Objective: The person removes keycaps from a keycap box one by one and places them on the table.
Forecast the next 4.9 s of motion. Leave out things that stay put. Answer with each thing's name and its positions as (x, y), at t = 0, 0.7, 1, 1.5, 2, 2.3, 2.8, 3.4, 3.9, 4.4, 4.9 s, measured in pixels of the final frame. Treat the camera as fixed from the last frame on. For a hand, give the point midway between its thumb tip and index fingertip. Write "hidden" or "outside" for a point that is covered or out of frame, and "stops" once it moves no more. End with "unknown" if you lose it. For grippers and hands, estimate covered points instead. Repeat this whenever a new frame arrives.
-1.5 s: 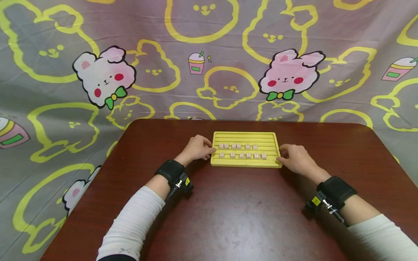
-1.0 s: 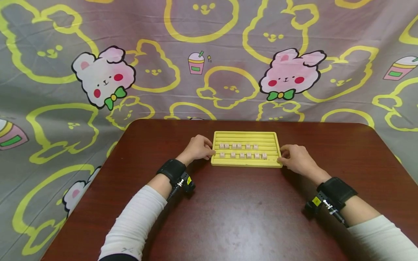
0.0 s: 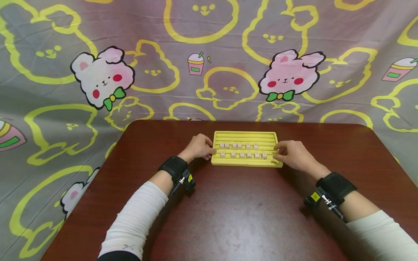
small beige keycap: (265, 156) (265, 156) (264, 155) (264, 155) (264, 154) (264, 154) (265, 152) (257, 153) (247, 154) (237, 157) (228, 159)
right hand: (263, 153) (253, 154) (252, 154) (251, 154) (251, 154) (252, 154) (252, 152) (245, 154) (236, 155) (225, 157) (217, 158)

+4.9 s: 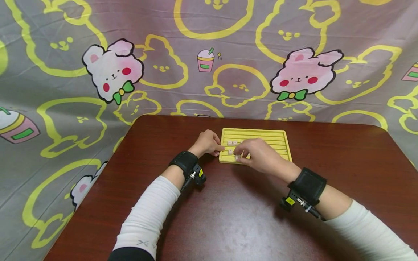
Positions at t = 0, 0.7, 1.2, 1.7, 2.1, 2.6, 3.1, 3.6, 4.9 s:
small beige keycap: (236, 158) (224, 164) (219, 166) (216, 168) (215, 170) stops
right hand: (225, 157) (213, 163) (208, 166) (206, 167) (204, 168) (203, 169) (203, 170) (203, 170) (209, 169)

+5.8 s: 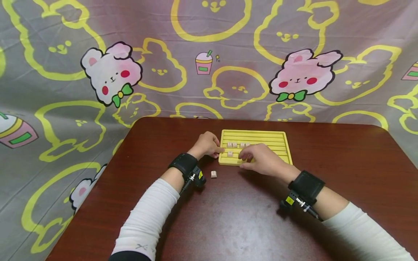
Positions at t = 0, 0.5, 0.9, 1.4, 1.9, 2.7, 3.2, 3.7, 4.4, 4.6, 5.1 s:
small beige keycap: (265, 155) (265, 155) (265, 155) (265, 155) (264, 155) (264, 155) (265, 155) (266, 154) (260, 154) (257, 155) (251, 158)
right hand: (229, 162) (241, 158) (247, 156) (251, 155) (252, 154) (252, 154) (252, 154) (253, 153) (248, 154) (245, 155) (239, 157)

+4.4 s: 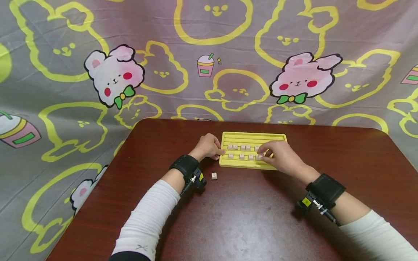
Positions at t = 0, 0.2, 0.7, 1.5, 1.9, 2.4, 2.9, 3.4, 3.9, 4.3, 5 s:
small beige keycap: (261, 156) (258, 157) (252, 159) (242, 165) (237, 168) (232, 171) (229, 173) (226, 174) stops
right hand: (248, 156) (246, 157) (240, 158) (229, 165) (225, 166) (220, 169) (217, 171) (215, 173) stops

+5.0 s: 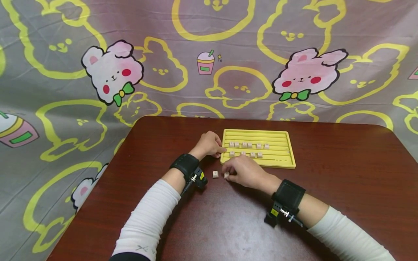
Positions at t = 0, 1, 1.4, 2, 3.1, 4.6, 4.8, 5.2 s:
right hand: (214, 174) (213, 174) (215, 173) (227, 167) (243, 156) stops

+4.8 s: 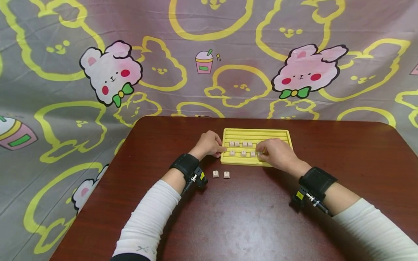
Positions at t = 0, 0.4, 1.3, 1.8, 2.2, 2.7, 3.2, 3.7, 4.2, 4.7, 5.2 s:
small beige keycap: (259, 154) (258, 154) (259, 154) (257, 155) (254, 157) (251, 161) (247, 164) (244, 167) (239, 170) (237, 173) (236, 174)
right hand: (247, 153) (246, 154) (247, 153) (245, 154) (242, 156) (240, 159) (235, 163) (232, 167) (228, 169) (224, 172) (223, 173)

